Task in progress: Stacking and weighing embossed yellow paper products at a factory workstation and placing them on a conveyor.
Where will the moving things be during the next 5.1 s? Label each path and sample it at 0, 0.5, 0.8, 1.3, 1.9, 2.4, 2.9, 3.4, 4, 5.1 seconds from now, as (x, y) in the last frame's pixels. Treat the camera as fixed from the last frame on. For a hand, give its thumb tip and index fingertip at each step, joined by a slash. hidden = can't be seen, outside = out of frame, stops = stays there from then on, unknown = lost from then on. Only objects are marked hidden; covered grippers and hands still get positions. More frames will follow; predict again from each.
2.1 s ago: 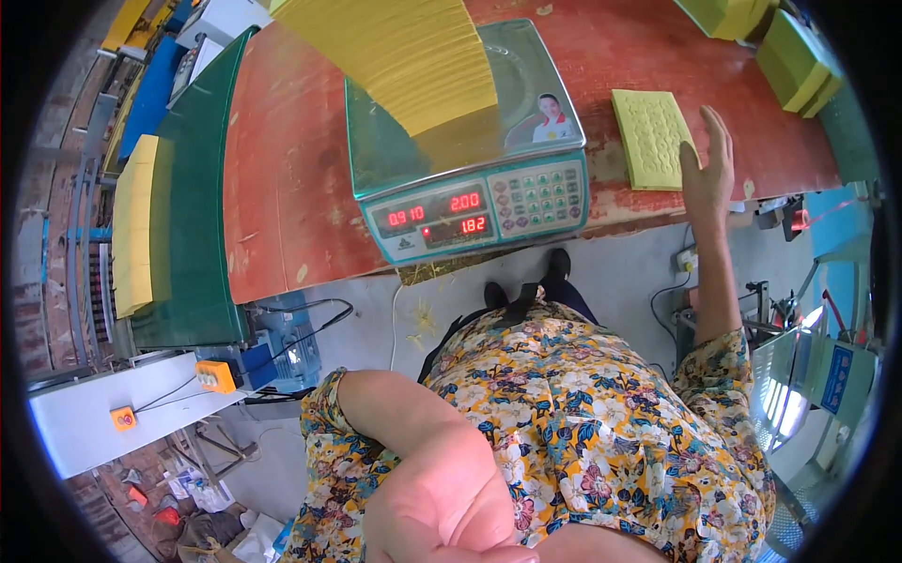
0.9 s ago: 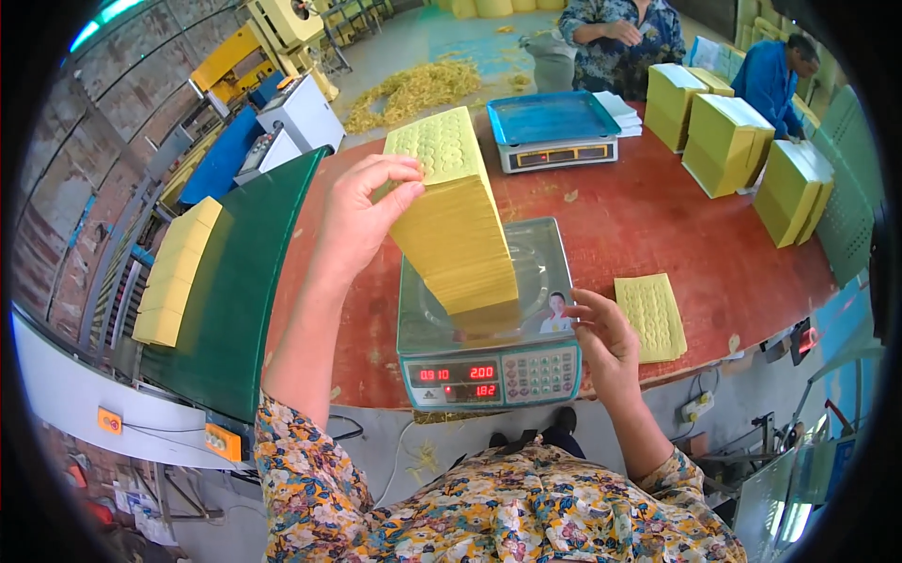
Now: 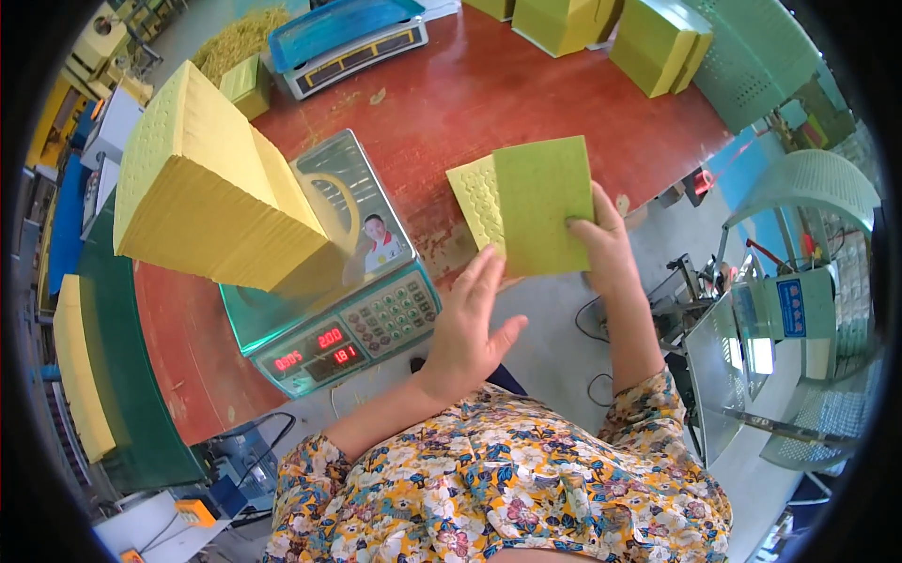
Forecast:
tall stack of embossed yellow paper: (218, 190) (218, 190) (218, 190) (218, 190) (219, 177) (266, 207) (337, 198) (567, 91) (616, 48) (622, 42)
thin bunch of yellow paper sheets: (544, 205) (503, 199) (508, 205) stops
left hand: (518, 314)/(500, 259) (500, 243)/(468, 222) (515, 252)/(473, 225) (297, 345)/(308, 317) (130, 157)/(166, 140) (162, 192)/(216, 176) (238, 142)/(297, 138) (504, 38)/(523, 59) (613, 18)/(603, 39) (790, 105)/(779, 89)
right hand: (570, 225)/(564, 178) (528, 210)/(517, 173) (548, 199)/(549, 164) (448, 234)/(434, 192) (289, 180)/(284, 157) (365, 260)/(354, 218) (418, 271)/(386, 271) (609, 172)/(584, 167) (638, 99)/(626, 99) (709, 79)/(707, 82)

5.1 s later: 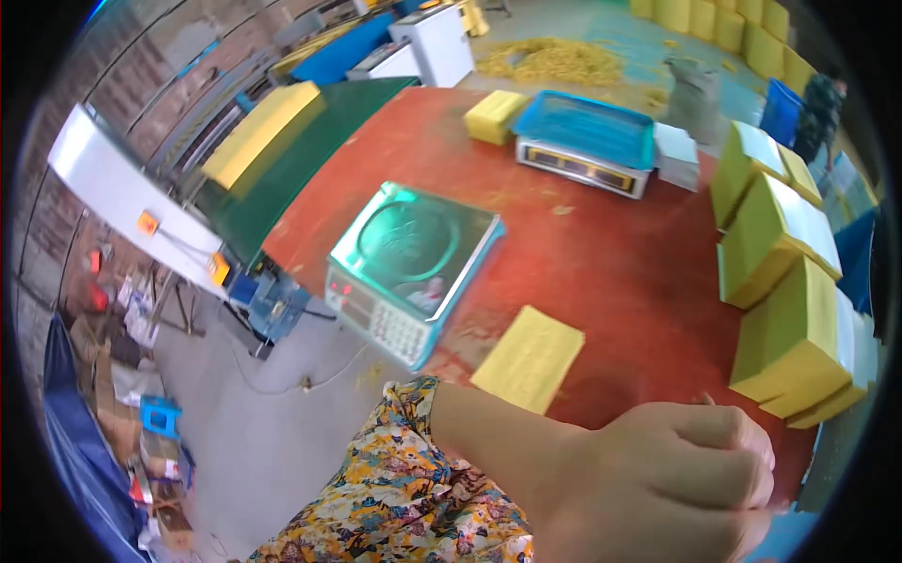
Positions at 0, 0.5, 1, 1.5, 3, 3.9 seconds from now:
left hand: (718, 559)/(741, 532) (278, 377)/(275, 355) (244, 302)/(233, 283) (219, 281)/(213, 267) (227, 286)/(225, 270) (227, 286)/(224, 270)
right hand: (754, 441)/(750, 442) (341, 367)/(330, 352) (277, 315)/(271, 305) (242, 285)/(236, 272) (224, 285)/(225, 270) (219, 286)/(222, 272)

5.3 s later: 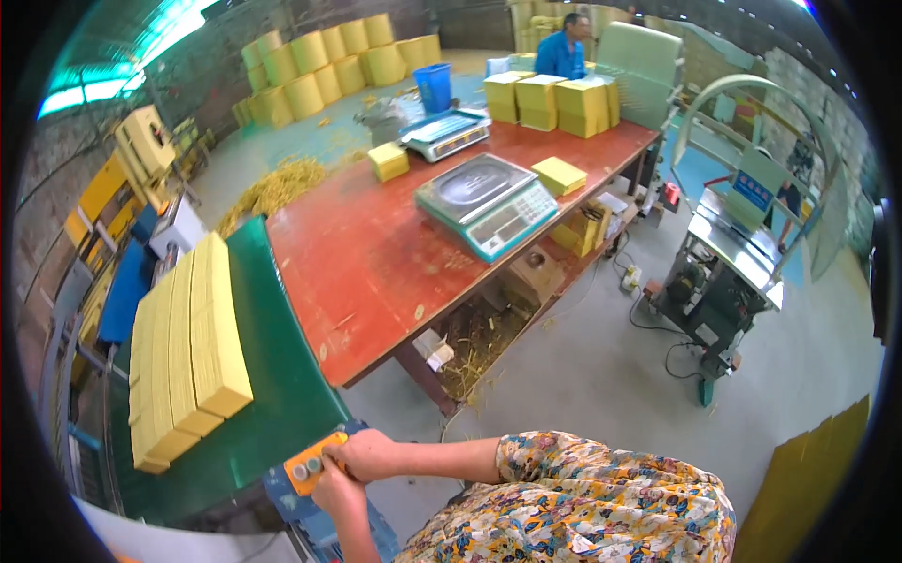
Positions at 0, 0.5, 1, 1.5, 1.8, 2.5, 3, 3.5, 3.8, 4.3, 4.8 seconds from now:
block of embossed yellow paper: (221, 377) (221, 377) (221, 377) (221, 377) (221, 377) (221, 377) (221, 377) (221, 377) (221, 377) (394, 241) (453, 243)
left hand: (349, 465)/(330, 456) (354, 464)/(334, 452) (352, 467)/(336, 457) (354, 468)/(337, 458) (356, 469)/(338, 458) (353, 473)/(332, 460) (355, 488)/(335, 479) (349, 503)/(330, 493) (333, 481)/(311, 472) (362, 252)/(351, 250) (416, 282)/(399, 268)
right hand: (347, 468)/(338, 457) (352, 462)/(335, 447) (353, 465)/(336, 450) (353, 465)/(334, 450) (352, 464)/(335, 450) (350, 468)/(331, 454) (357, 475)/(331, 469) (363, 444)/(326, 438) (369, 285)/(348, 264) (369, 257)/(367, 254) (461, 286)/(459, 279)

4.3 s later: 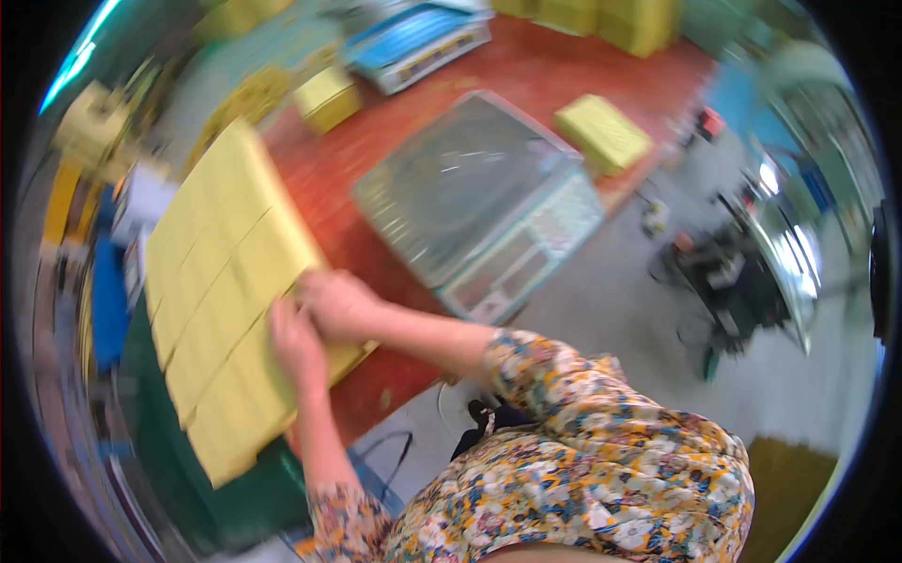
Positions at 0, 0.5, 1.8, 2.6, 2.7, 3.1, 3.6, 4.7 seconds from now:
block of embossed yellow paper: (330, 335) (435, 414) (811, 460) (715, 226) (669, 206) (511, 115) (446, 134) (452, 152)
left hand: (296, 316)/(283, 305) (377, 371)/(350, 345) (777, 438)/(793, 415) (688, 250)/(687, 222) (592, 230)/(579, 199) (444, 194)/(463, 169) (417, 220)/(413, 212) (306, 247)/(255, 256)
right hand: (308, 322)/(305, 313) (444, 358)/(442, 341) (751, 397)/(748, 372) (670, 265)/(650, 229) (676, 241)/(651, 209) (544, 144)/(527, 105) (460, 157)/(446, 121) (363, 291)/(322, 263)

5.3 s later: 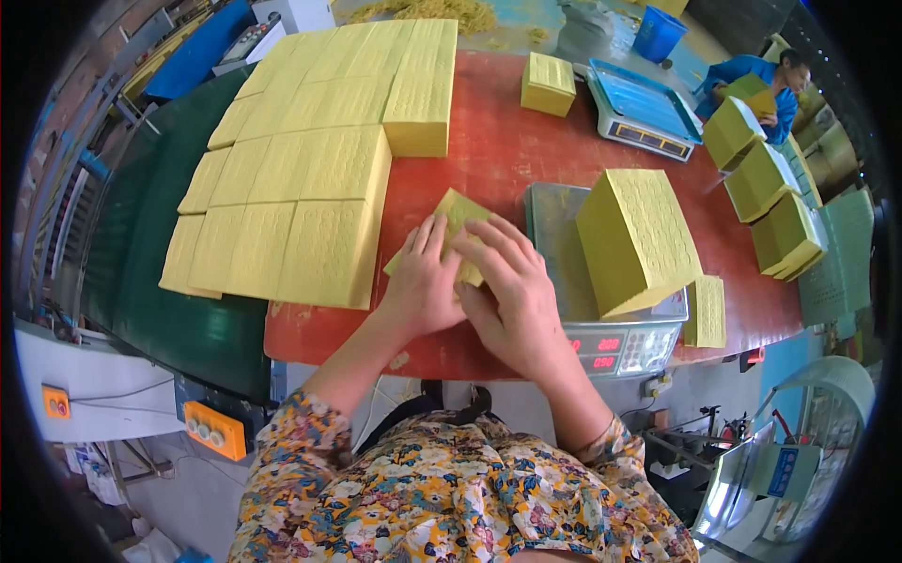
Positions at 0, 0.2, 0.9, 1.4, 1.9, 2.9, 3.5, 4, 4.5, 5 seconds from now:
block of embossed yellow paper: (637, 242) (637, 242) (637, 242) (637, 242) (637, 242) (637, 242) (637, 242) (637, 242) (613, 271) (616, 267)
block of embossed yellow paper: (444, 239) (445, 336) (424, 372) (420, 369) (429, 324) (682, 196) (663, 204) (607, 182) (614, 176) (665, 205)
left hand: (468, 293)/(457, 231) (428, 375)/(450, 320) (375, 405)/(397, 374) (389, 397)/(389, 370) (342, 352)/(374, 310) (672, 169)/(637, 176) (659, 172)/(612, 170) (564, 186)/(554, 174) (566, 199)/(559, 177) (478, 238)/(484, 203)
right hand: (470, 289)/(465, 244) (453, 279)/(445, 240) (456, 362)/(464, 342) (451, 366)/(461, 348) (554, 342)/(548, 305) (689, 208)/(666, 207) (680, 213)/(656, 210) (689, 204)/(657, 182) (677, 210)/(654, 182) (762, 300)/(750, 261)

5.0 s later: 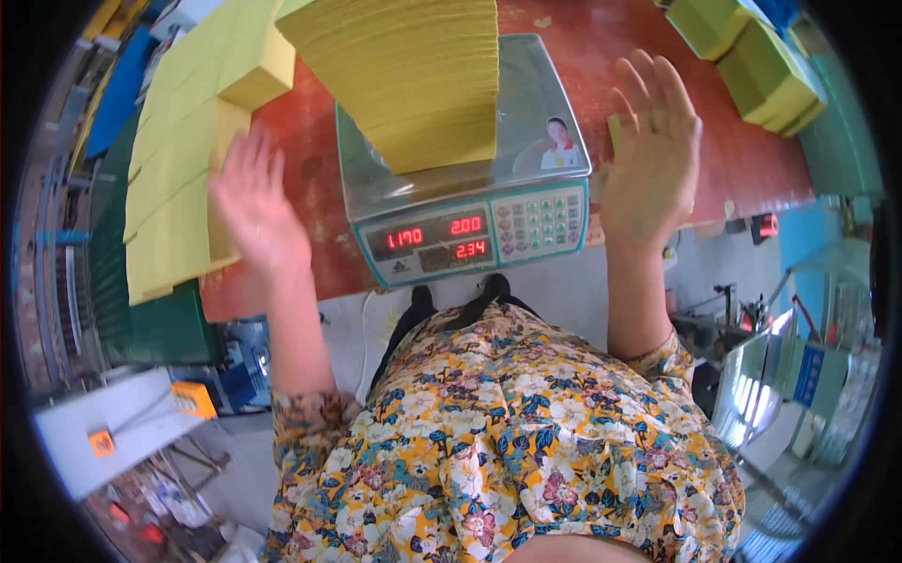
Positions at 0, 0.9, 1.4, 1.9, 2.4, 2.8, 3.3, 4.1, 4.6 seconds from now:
left hand: (211, 178)/(248, 132) (296, 242)/(319, 242) (394, 333)/(415, 331) (425, 344)/(445, 343) (362, 297)/(385, 289) (366, 280)/(389, 269) (605, 240)/(609, 238) (652, 222)/(664, 182) (646, 217)/(653, 191)
right hand: (695, 122)/(656, 65) (614, 418)/(628, 364) (683, 414)/(684, 376) (683, 401)/(680, 371) (676, 348)/(663, 312) (693, 317)/(681, 287) (754, 302)/(747, 279) (752, 287)/(738, 271) (740, 274)/(726, 262)

